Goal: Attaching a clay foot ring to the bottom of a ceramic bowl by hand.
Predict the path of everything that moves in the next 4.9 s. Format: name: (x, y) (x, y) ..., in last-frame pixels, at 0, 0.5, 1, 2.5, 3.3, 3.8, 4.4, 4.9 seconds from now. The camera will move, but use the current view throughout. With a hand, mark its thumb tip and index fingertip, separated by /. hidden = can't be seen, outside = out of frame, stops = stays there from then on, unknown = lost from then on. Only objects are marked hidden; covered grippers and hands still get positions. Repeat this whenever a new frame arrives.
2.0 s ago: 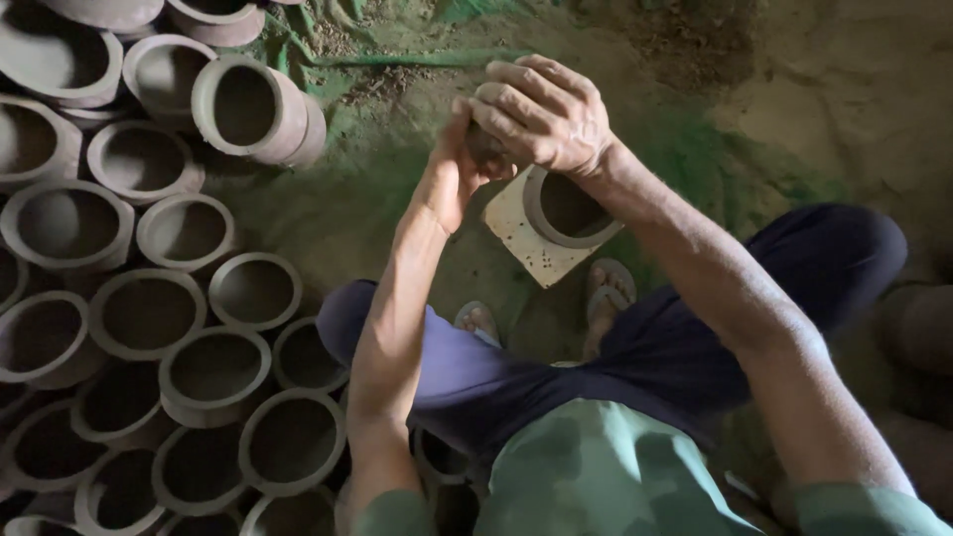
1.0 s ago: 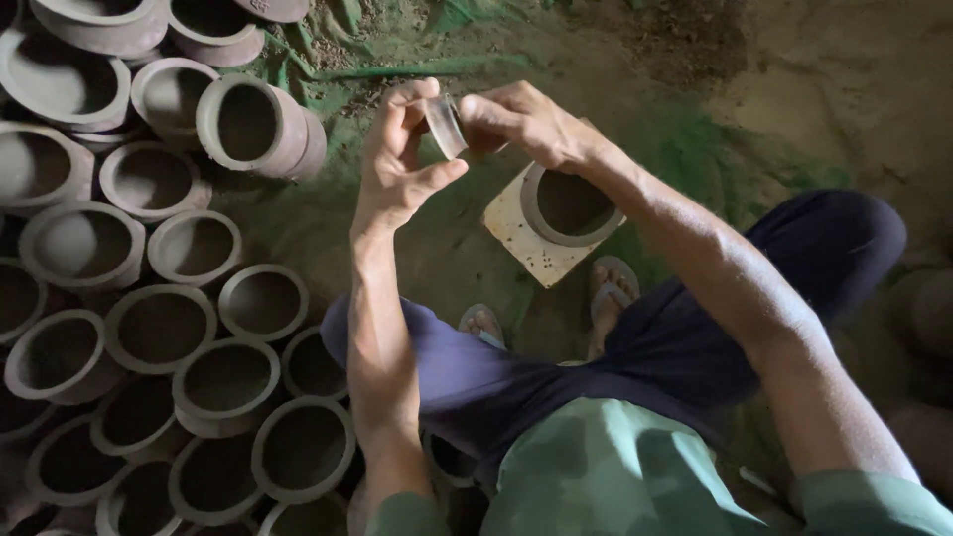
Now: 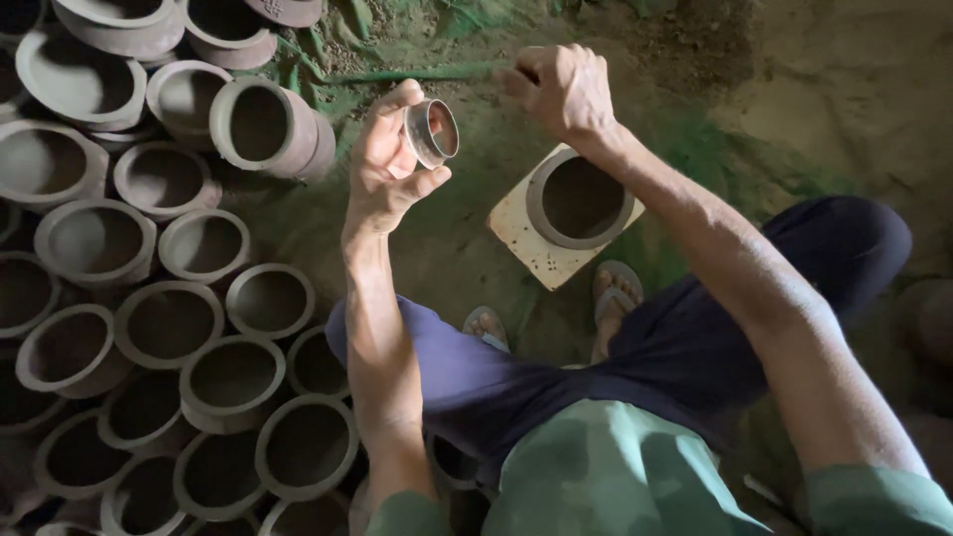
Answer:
small metal ring tool: (432, 132) (443, 129) (448, 119) (394, 91) (375, 98) (403, 99) (490, 149) (523, 216)
clay bowl: (581, 199) (581, 199) (581, 199) (581, 199) (585, 187) (591, 189) (587, 181) (582, 186)
left hand: (444, 178)/(414, 94) (456, 163)/(428, 95) (441, 141)/(451, 113) (422, 119)/(382, 64) (403, 125)/(349, 87) (430, 125)/(382, 84) (490, 146)/(491, 145) (537, 208)/(523, 196)
right hand: (506, 78)/(529, 83) (454, 106)/(466, 87) (474, 115)/(475, 123) (528, 92)/(527, 67) (565, 246)/(570, 229) (539, 220)/(562, 221) (542, 229)/(561, 214) (548, 229)/(557, 220)

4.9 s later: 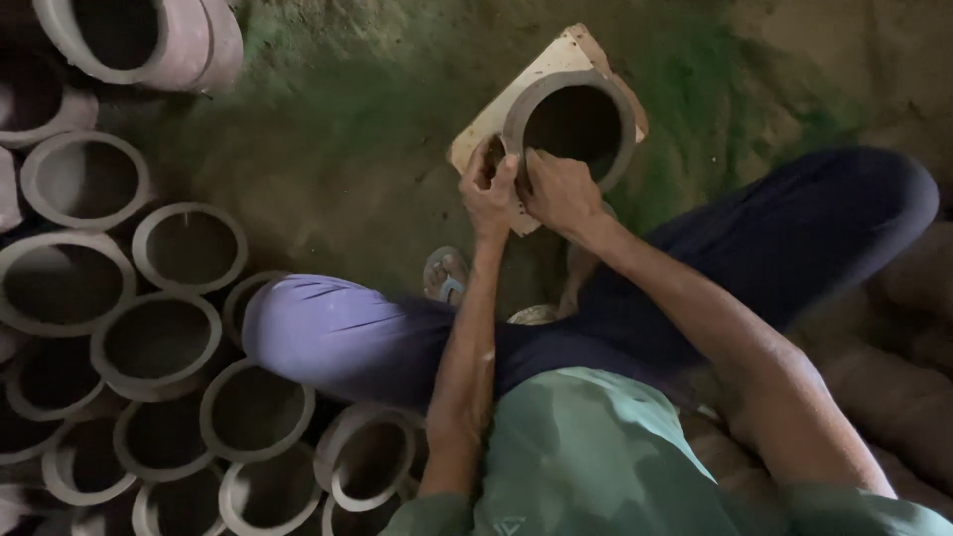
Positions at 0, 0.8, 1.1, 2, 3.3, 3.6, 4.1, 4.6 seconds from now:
small metal ring tool: (493, 161) (502, 113) (486, 77) (484, 164) (506, 119) (551, 76) (547, 25) (490, 152)
left hand: (510, 155)/(497, 132) (518, 106)/(510, 86) (500, 79)/(492, 54) (503, 163)/(491, 143) (523, 113)/(512, 94) (577, 75)/(567, 56) (579, 38)/(566, 10) (500, 144)/(492, 127)
right hand: (521, 179)/(533, 170) (526, 183)/(537, 173) (522, 175)/(536, 170) (523, 177)/(535, 162) (530, 189)/(539, 178) (531, 185)/(545, 180) (532, 204)/(543, 191) (524, 192)/(543, 184)

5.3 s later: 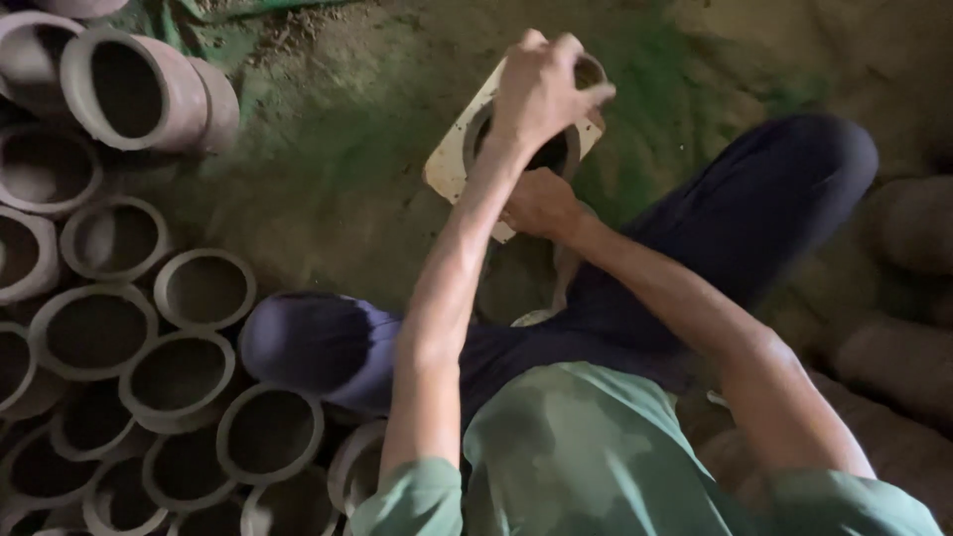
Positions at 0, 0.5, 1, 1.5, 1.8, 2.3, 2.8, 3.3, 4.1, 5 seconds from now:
small metal ring tool: (584, 77) (327, 128) (382, 140) (315, 149) (373, 148) (345, 145) (391, 147) (387, 159) (481, 281) (466, 287)
clay bowl: (524, 149) (488, 137) (455, 220) (444, 213) (442, 220) (445, 225) (446, 240) (439, 238) (448, 225) (453, 220)
left hand: (609, 84)/(577, 67) (300, 134)/(330, 109) (339, 146)/(401, 128) (292, 174)/(344, 140) (342, 148)/(381, 150) (318, 161)/(364, 134) (353, 155)/(404, 144) (363, 164)/(424, 160) (528, 287)/(465, 239) (509, 307)/(450, 238)
right hand: (493, 203)/(501, 196) (506, 139)/(522, 158) (502, 260)/(530, 267) (514, 197)/(483, 213) (517, 239)/(505, 253) (508, 196)/(535, 237) (501, 222)/(500, 260) (498, 205)/(477, 241) (500, 211)/(488, 250) (499, 202)/(493, 240)

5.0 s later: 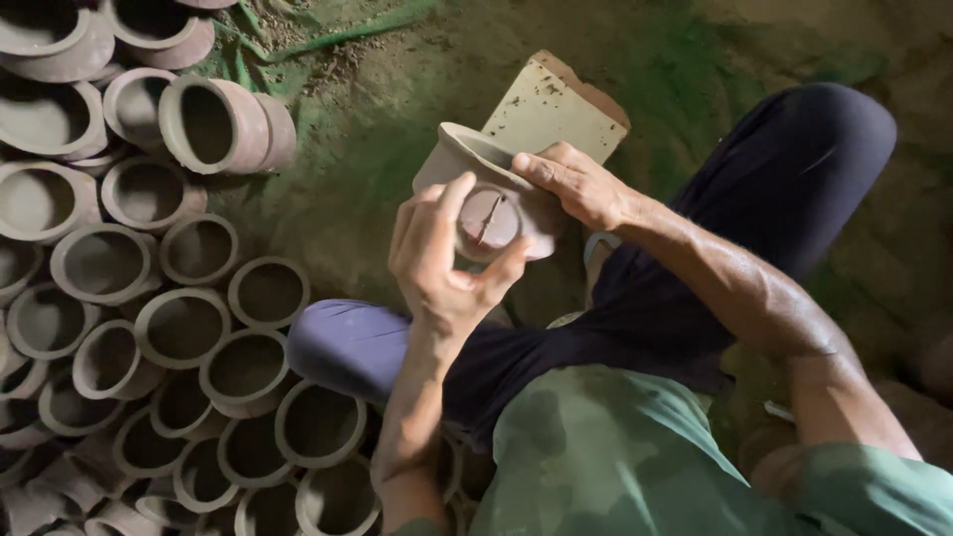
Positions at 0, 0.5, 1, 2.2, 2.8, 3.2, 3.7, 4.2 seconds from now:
small metal ring tool: (487, 220) (503, 205) (497, 209) (501, 199) (463, 256) (504, 208) (466, 256) (580, 285)
clay bowl: (484, 185) (481, 175) (482, 171) (496, 156) (506, 151) (503, 153) (516, 143) (507, 156)
left hand: (529, 238)/(467, 176) (543, 203)/(483, 162) (533, 216)/(474, 168) (536, 203)/(486, 154) (503, 267)/(451, 211) (546, 215)/(486, 162) (503, 254)/(451, 213) (599, 303)/(575, 245)
right hand: (523, 160)/(525, 202) (526, 155)/(525, 203) (528, 149)/(546, 201) (536, 129)/(539, 182) (571, 88)/(535, 127) (572, 86)/(535, 129) (594, 65)/(552, 104) (583, 87)/(543, 123)

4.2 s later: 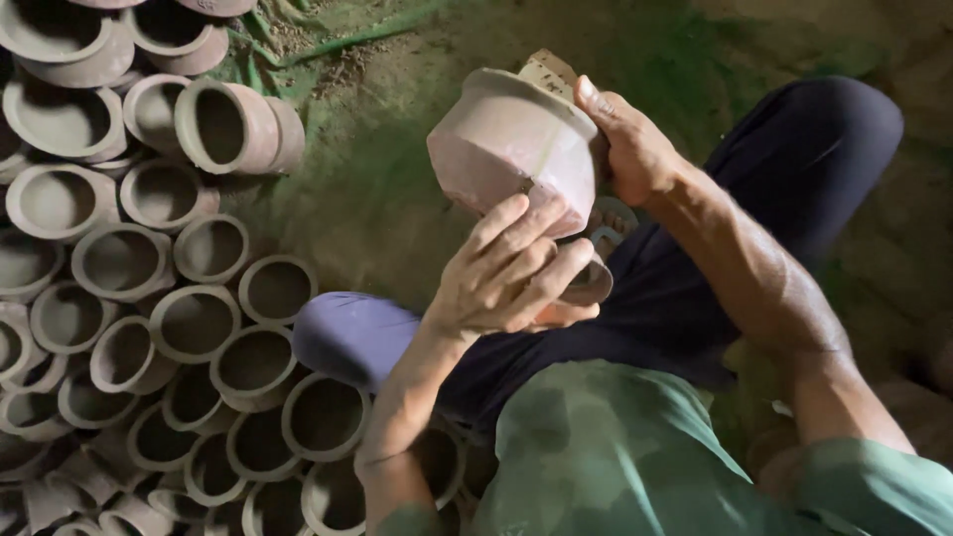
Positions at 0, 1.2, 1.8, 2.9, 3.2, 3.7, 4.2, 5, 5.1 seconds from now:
small metal ring tool: (582, 278) (343, 182) (605, 317) (380, 169) (369, 186) (517, 211) (342, 187) (406, 162) (396, 172)
clay bowl: (515, 152) (506, 179) (510, 161) (491, 200) (492, 212) (529, 244) (500, 220) stops
left hand: (602, 298)/(576, 239) (408, 188)/(348, 135) (612, 347)/(611, 294) (346, 195)/(375, 138) (360, 215)/(353, 143) (545, 245)/(522, 152) (371, 236)/(355, 147) (382, 184)/(412, 127) (385, 193)/(383, 136)
right hand: (590, 82)/(552, 119) (581, 107)/(542, 146) (592, 98)/(544, 129) (548, 166)/(579, 197) (538, 225)/(557, 232) (541, 249)/(554, 242) (545, 241)/(550, 235) (548, 211)/(578, 239) (561, 196)/(528, 197)

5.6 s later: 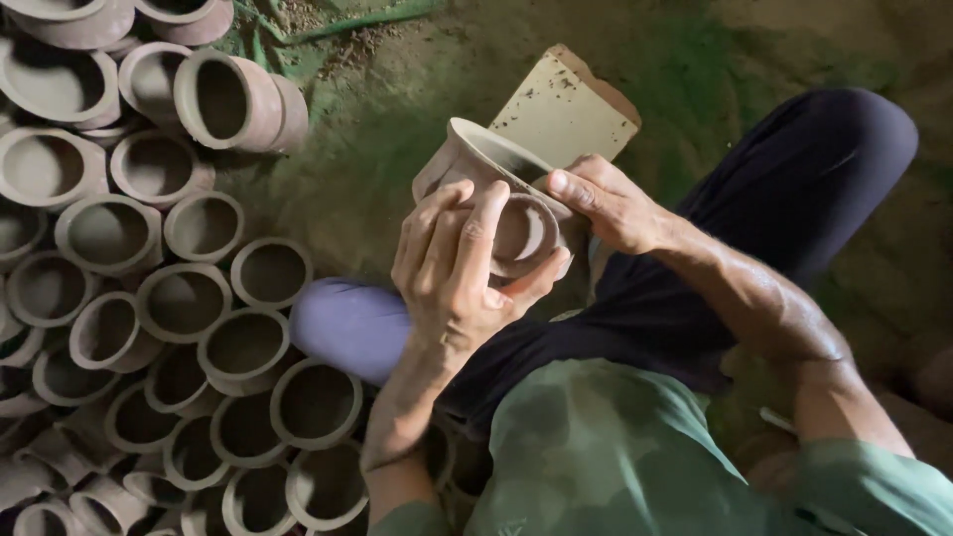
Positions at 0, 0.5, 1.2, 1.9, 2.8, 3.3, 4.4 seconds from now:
small metal ring tool: (521, 234) (488, 268) (533, 226) (535, 215) (506, 243) (406, 219) (436, 181)
clay bowl: (491, 188) (498, 195) (495, 173) (496, 167) (501, 179) (506, 173) (514, 194)
left hand: (563, 238)/(502, 184) (534, 271)/(466, 212) (571, 222)/(519, 177) (571, 211)/(522, 166) (542, 235)/(491, 187) (423, 244)/(395, 173) (460, 182)/(416, 126)
right hand: (561, 178)/(553, 223) (553, 164)/(551, 213) (552, 164)/(554, 209) (552, 153)/(542, 200) (549, 146)/(538, 193) (558, 143)/(541, 185) (571, 139)/(543, 187)

